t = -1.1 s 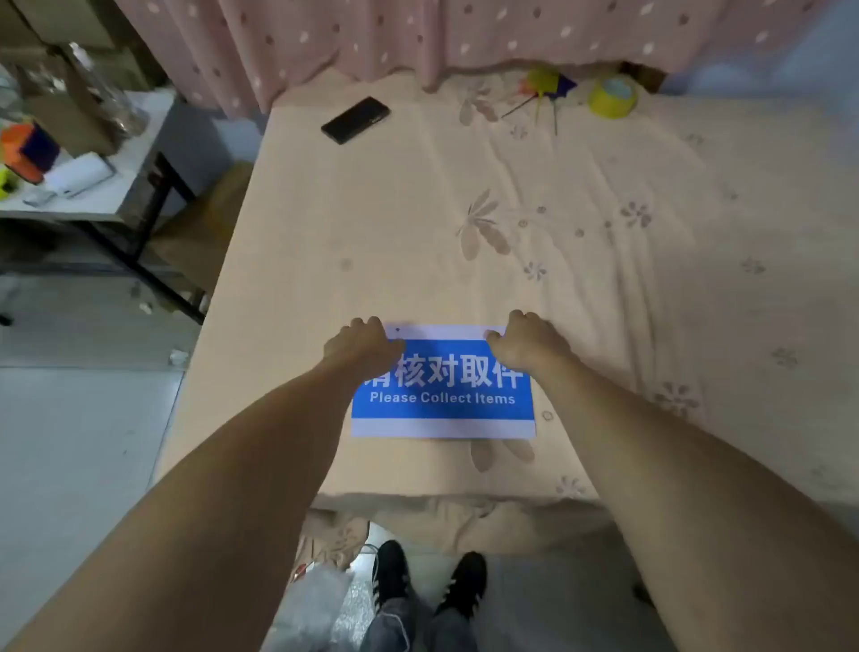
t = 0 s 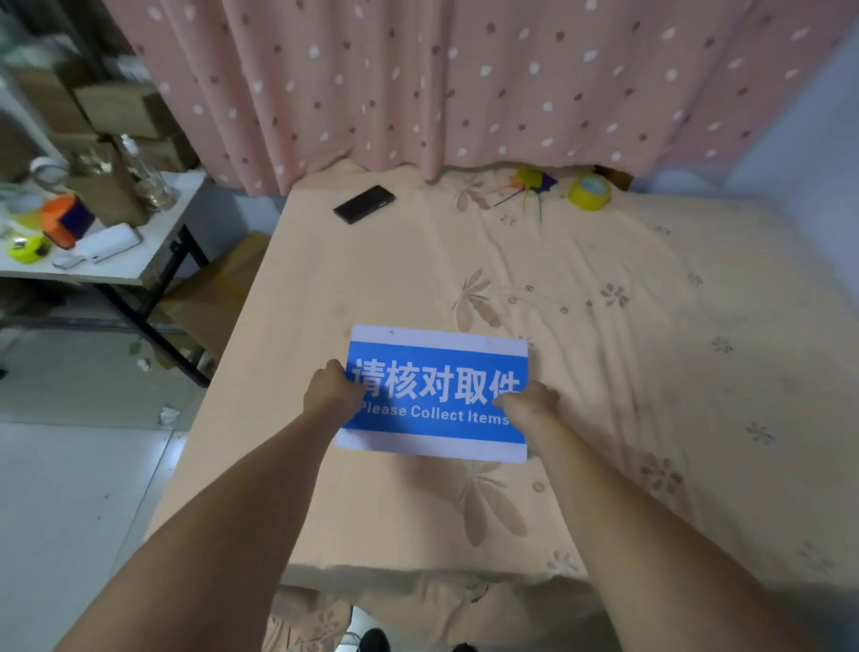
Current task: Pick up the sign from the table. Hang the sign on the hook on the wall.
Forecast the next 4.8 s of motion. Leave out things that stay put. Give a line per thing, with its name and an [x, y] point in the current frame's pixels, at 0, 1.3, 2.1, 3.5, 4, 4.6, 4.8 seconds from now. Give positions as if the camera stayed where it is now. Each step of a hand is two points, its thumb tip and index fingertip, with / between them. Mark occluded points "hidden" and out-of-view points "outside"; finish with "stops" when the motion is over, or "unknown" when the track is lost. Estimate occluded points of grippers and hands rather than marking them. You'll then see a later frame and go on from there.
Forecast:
blue and white sign: [435, 393] outside outside hidden hidden hidden hidden
left hand: [354, 378]/[342, 376] outside outside unknown
right hand: [502, 395]/[510, 390] outside unknown

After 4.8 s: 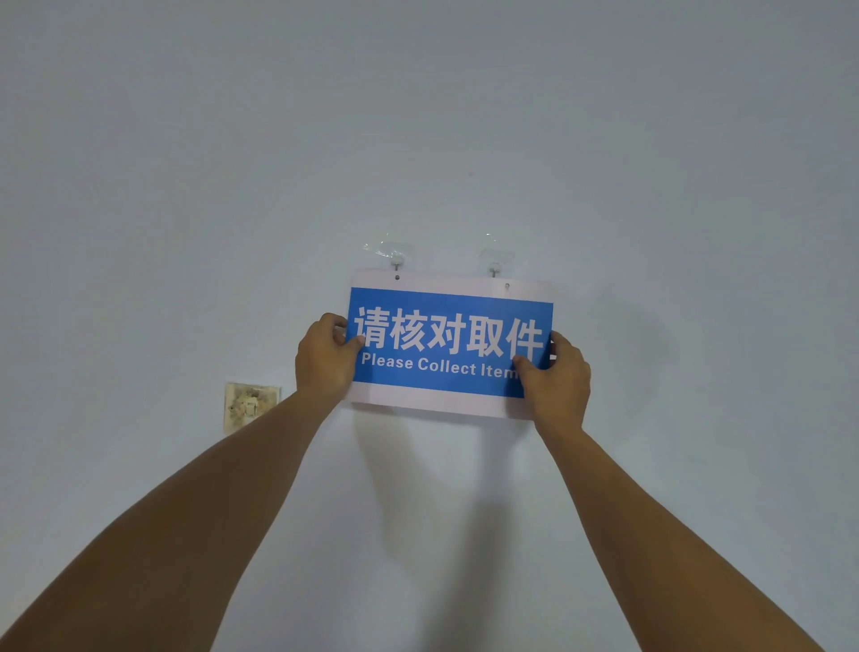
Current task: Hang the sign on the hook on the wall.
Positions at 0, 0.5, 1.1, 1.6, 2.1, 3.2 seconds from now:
left hand: [360, 334]/[343, 327] [357, 339]/[342, 335] [357, 329]/[341, 323] [364, 339]/[349, 335] [353, 337]/[338, 334] [391, 389]/[369, 386]
right hand: [516, 354]/[546, 336] [514, 364]/[542, 347] [513, 354]/[541, 337] [524, 345]/[546, 324] [503, 355]/[522, 336] [485, 392]/[496, 387]

